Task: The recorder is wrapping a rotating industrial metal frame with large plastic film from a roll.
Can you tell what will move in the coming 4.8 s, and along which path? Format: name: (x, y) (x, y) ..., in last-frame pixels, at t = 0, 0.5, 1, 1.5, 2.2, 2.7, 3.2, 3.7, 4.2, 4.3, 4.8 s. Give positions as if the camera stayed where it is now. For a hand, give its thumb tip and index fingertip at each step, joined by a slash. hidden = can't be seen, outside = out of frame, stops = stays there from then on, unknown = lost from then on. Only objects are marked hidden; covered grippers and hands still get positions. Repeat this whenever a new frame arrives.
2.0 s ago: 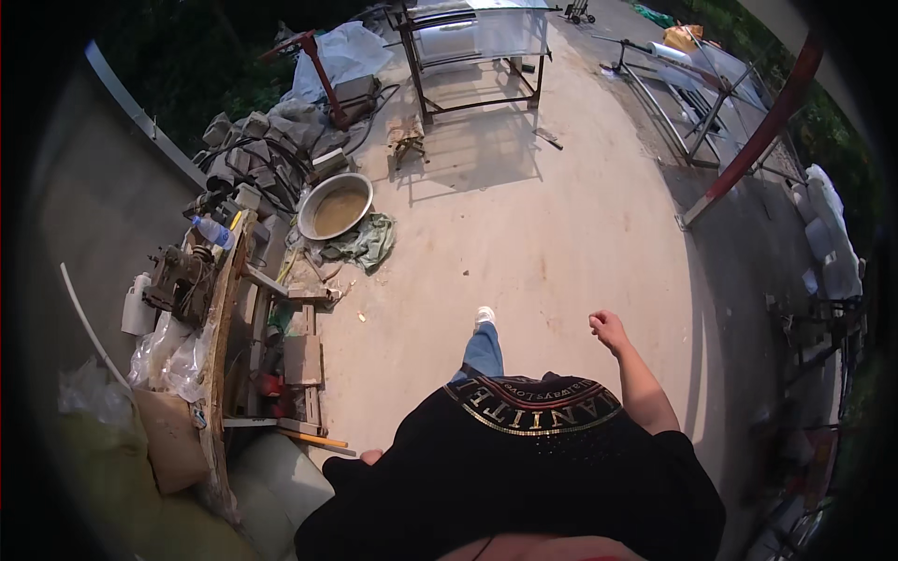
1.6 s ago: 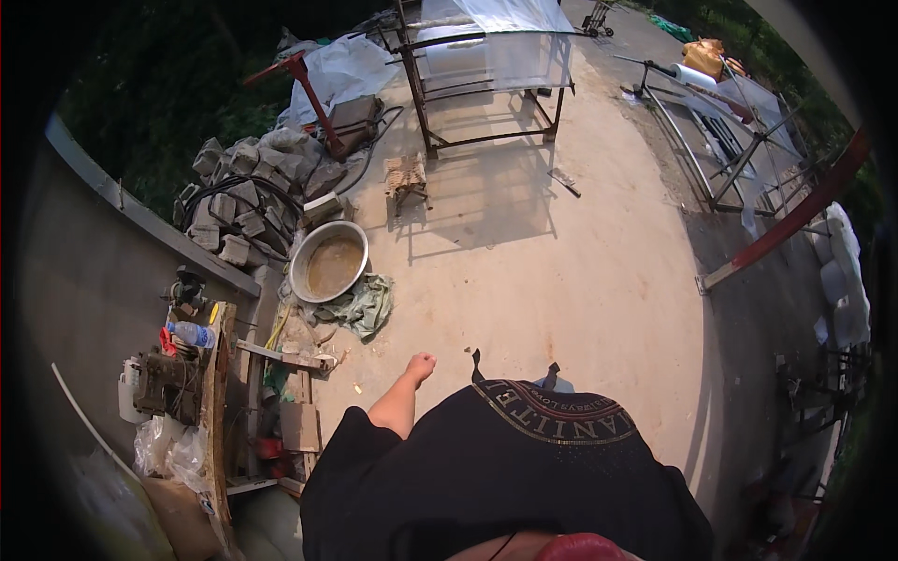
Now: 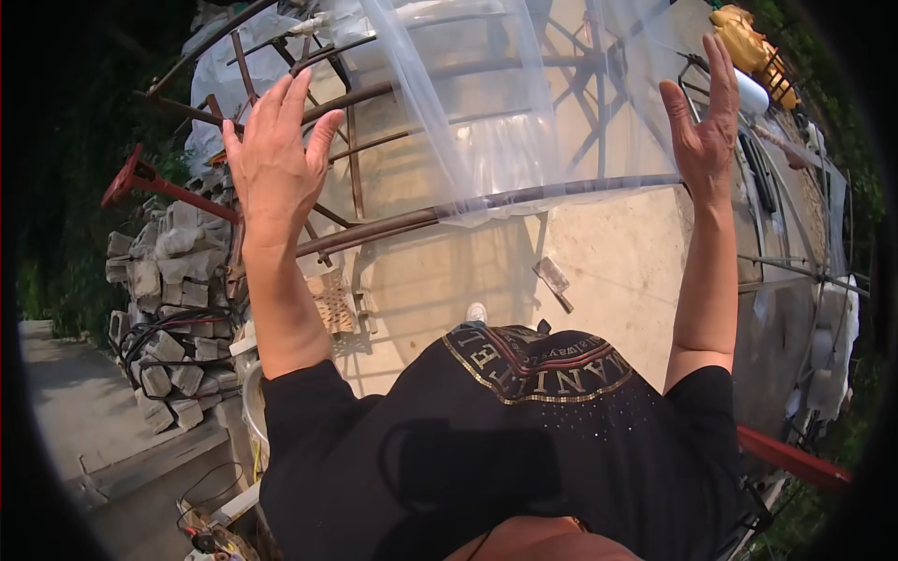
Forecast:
rusty metal reel frame with crank: (449, 91) (450, 129) (464, 118) (450, 106) (459, 94) (450, 84) (437, 101) (441, 103) (447, 106) (446, 108) (434, 100)
translucent plastic film sheet: (512, 105) (512, 105) (512, 105) (577, 110) (513, 115) (496, 91) (437, 94) (435, 123) (421, 101) (420, 103) (437, 113)
metal spring clamp: hidden hidden (566, 212) (589, 144) (674, 214) (682, 24) (659, 34) (646, 43) (602, 139) (617, 130) (621, 113)
left hand: (334, 110)/(300, 71) (440, 230)/(387, 187) (458, 165)/(405, 113) (537, 188)/(502, 145) (398, 180)/(396, 179) (299, 23)/(308, 31) (214, 113)/(215, 124) (244, 128)/(192, 134) (237, 157)/(211, 159) (244, 172)/(238, 164) (284, 226)/(284, 221)
right hand: (664, 81)/(707, 38) (662, 226)/(683, 214) (633, 231)/(650, 218) (609, 164)/(584, 173) (679, 236)/(672, 219) (689, 42)/(671, 44) (675, 49)/(660, 52) (679, 54)/(646, 53) (628, 150)/(606, 142) (640, 150)/(619, 144) (640, 135)/(626, 125)

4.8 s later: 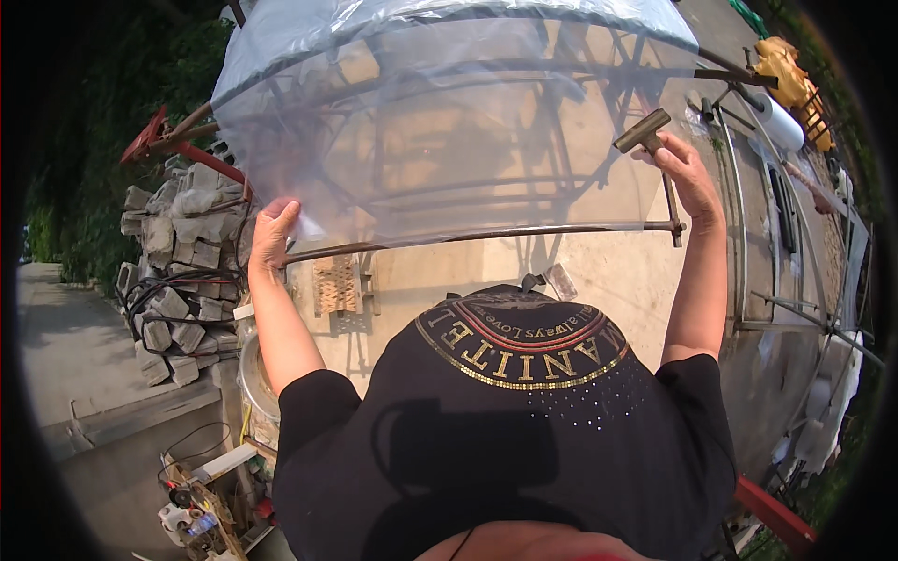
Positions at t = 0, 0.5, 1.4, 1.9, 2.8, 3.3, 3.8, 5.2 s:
rusty metal reel frame with crank: (456, 98) (450, 118) (451, 116) (450, 118) (474, 94) (463, 97) (467, 102) (448, 86)
translucent plastic film sheet: (456, 112) (442, 113) (462, 132) (461, 134) (480, 95) (467, 92) (479, 113) (457, 41)
metal spring clamp: (643, 133) (691, 99) (657, 185) (645, 210) (645, 236) (675, 233) (681, 224) outside
left hand: (296, 207)/(296, 201) (288, 207)/(293, 200) (305, 228)/(305, 229) (318, 246)/(316, 245) (296, 259)/(292, 259) (286, 260)/(280, 243) (284, 254)/(279, 239) (441, 178)/(425, 138)
right hand: (658, 159)/(646, 146) (707, 117)/(690, 93) (669, 197)/(663, 193) (651, 223)/(654, 209) (653, 251)/(658, 224) (683, 243)/(679, 215) (689, 237)/(686, 209) outside

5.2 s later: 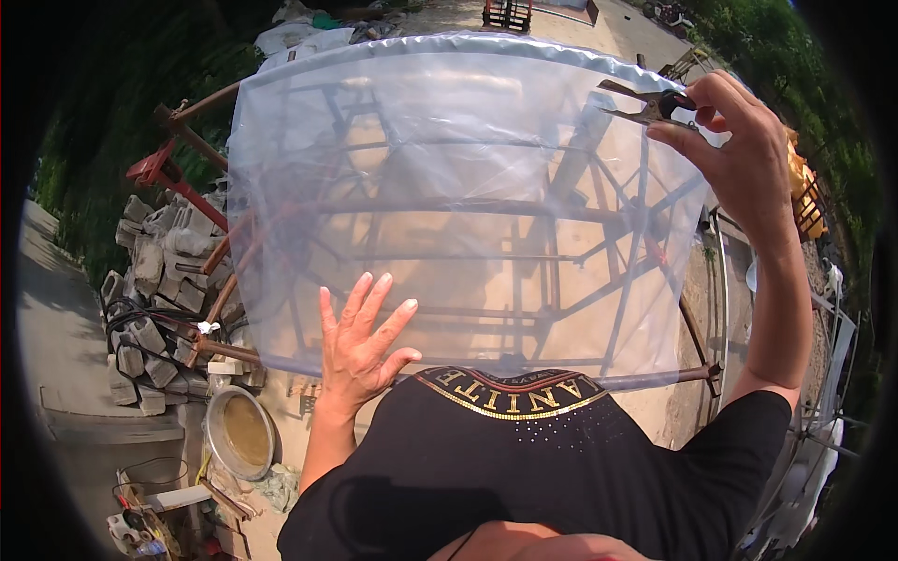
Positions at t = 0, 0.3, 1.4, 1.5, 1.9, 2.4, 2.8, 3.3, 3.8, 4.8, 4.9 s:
rusty metal reel frame with crank: (449, 217) (441, 215) (455, 265) (452, 248) (454, 265) (475, 236) (474, 255) (473, 282) (469, 251) (472, 263) (473, 264)
translucent plastic film sheet: (463, 203) (453, 200) (461, 289) (470, 274) (465, 227) (476, 228) (481, 263) (481, 275) (492, 252) (488, 255) (497, 264)
metal spring clamp: (645, 105) (538, 36) (509, 344) (505, 363) (494, 419) stops
left hand: (424, 350)/(414, 302) (426, 346)/(414, 299) (392, 346)/(398, 312) (407, 381)/(410, 333) (358, 342)/(312, 308) (342, 360)/(319, 335) (306, 334)/(259, 316) (293, 312)/(294, 297) (290, 296)/(262, 275) (249, 218)/(257, 223) (259, 258)/(267, 263)
right hand: (665, 135)/(698, 111) (548, 33)/(574, 29) unknown

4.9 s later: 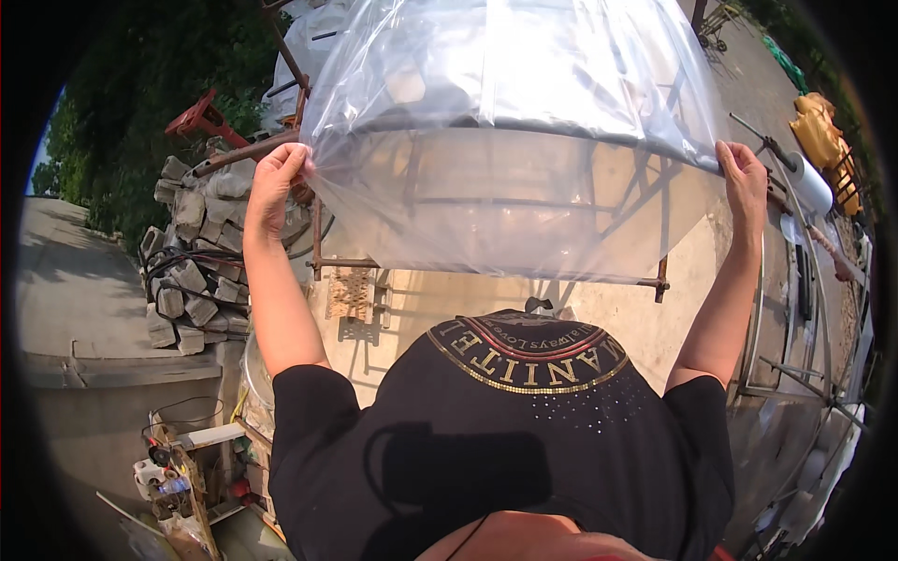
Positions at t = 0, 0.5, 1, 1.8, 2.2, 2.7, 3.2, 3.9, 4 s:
rusty metal reel frame with crank: (491, 133) (492, 131) (478, 144) (481, 154) (480, 128) (483, 122) (484, 116) (477, 116) (474, 116)
translucent plastic film sheet: (512, 133) (512, 131) (499, 135) (488, 133) (494, 128) (497, 101) (489, 87) (484, 100) (481, 101)
left hand: (301, 145)/(309, 153) (369, 253)/(366, 237) (328, 201)/(342, 203) (281, 106)/(293, 115) (310, 194)/(316, 204) (292, 141)/(295, 138) (281, 73)/(276, 77) (323, 192)/(322, 190) (326, 193)/(324, 191)
right hand: (717, 139)/(716, 146) (662, 266)/(662, 258) (729, 243)/(719, 242) (718, 120)/(748, 109) (705, 202)/(708, 198) (733, 138)/(727, 136) (731, 81)/(733, 93) (662, 72)/(667, 46) (624, 39)/outside

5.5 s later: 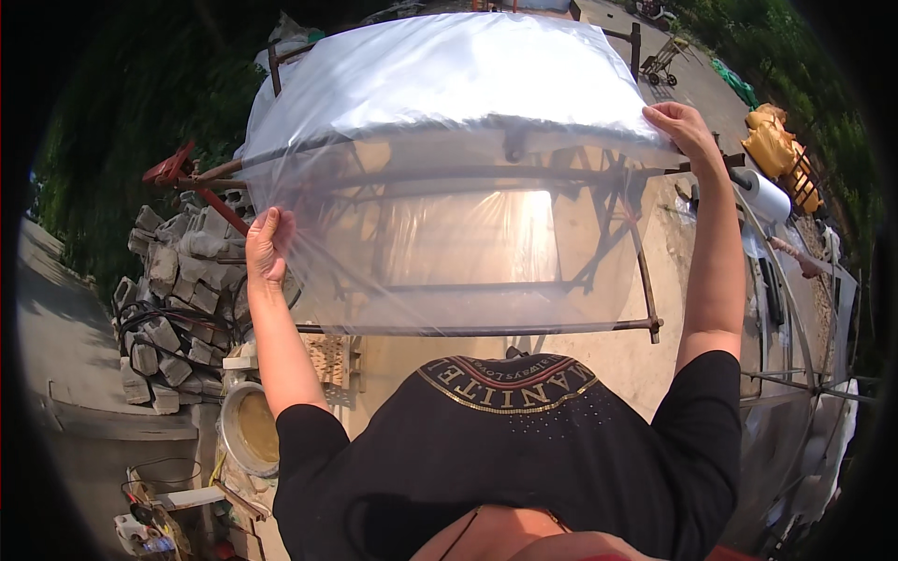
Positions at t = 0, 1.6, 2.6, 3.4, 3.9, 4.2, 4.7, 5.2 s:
rusty metal reel frame with crank: (456, 182) (465, 226) (486, 215) (352, 184) stops
translucent plastic film sheet: (456, 161) (484, 214) (496, 199) (517, 189) stops
left hand: (274, 209)/(277, 206) (265, 177)/(266, 180) (287, 230)/(290, 222) (265, 423)/(269, 423) (267, 472)/(273, 474) (275, 477)/(275, 479) (243, 283)/(249, 282) (246, 294)/(245, 298)
right hand: (645, 106)/(649, 113) (696, 138)/(688, 136) (566, 277)/(569, 221) (260, 337)/(235, 312) (275, 316)/(247, 293) (281, 318)/(257, 293) (306, 331)/(298, 304) (270, 325)/(273, 298)

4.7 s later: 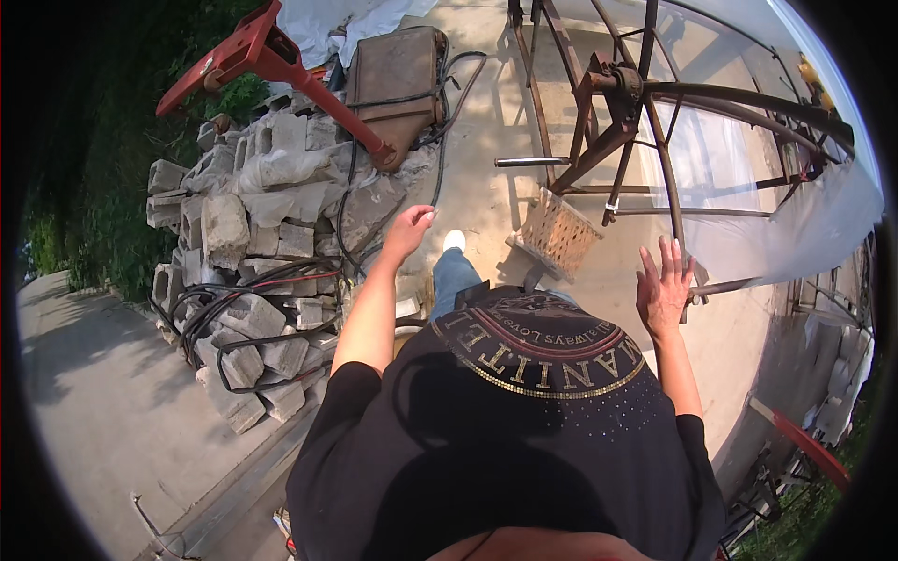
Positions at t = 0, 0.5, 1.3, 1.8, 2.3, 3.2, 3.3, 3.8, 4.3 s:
rusty metal reel frame with crank: (709, 126) (709, 126) (684, 117) (691, 149) (695, 136) (691, 98) (686, 82) outside (670, 15)
left hand: (430, 217)/(431, 212) (371, 228)/(370, 233) (428, 140)/(427, 141) (482, 15)/(485, 16) outside outside outside outside outside
right hand: (645, 273)/(645, 244) (584, 274)/(594, 239) (529, 169)/(541, 179) (536, 193)/(538, 208) (526, 173)/(530, 189) (529, 103)/(521, 114) (528, 89)/(519, 99) (533, 36)/(536, 46) (575, 119)/(575, 126)

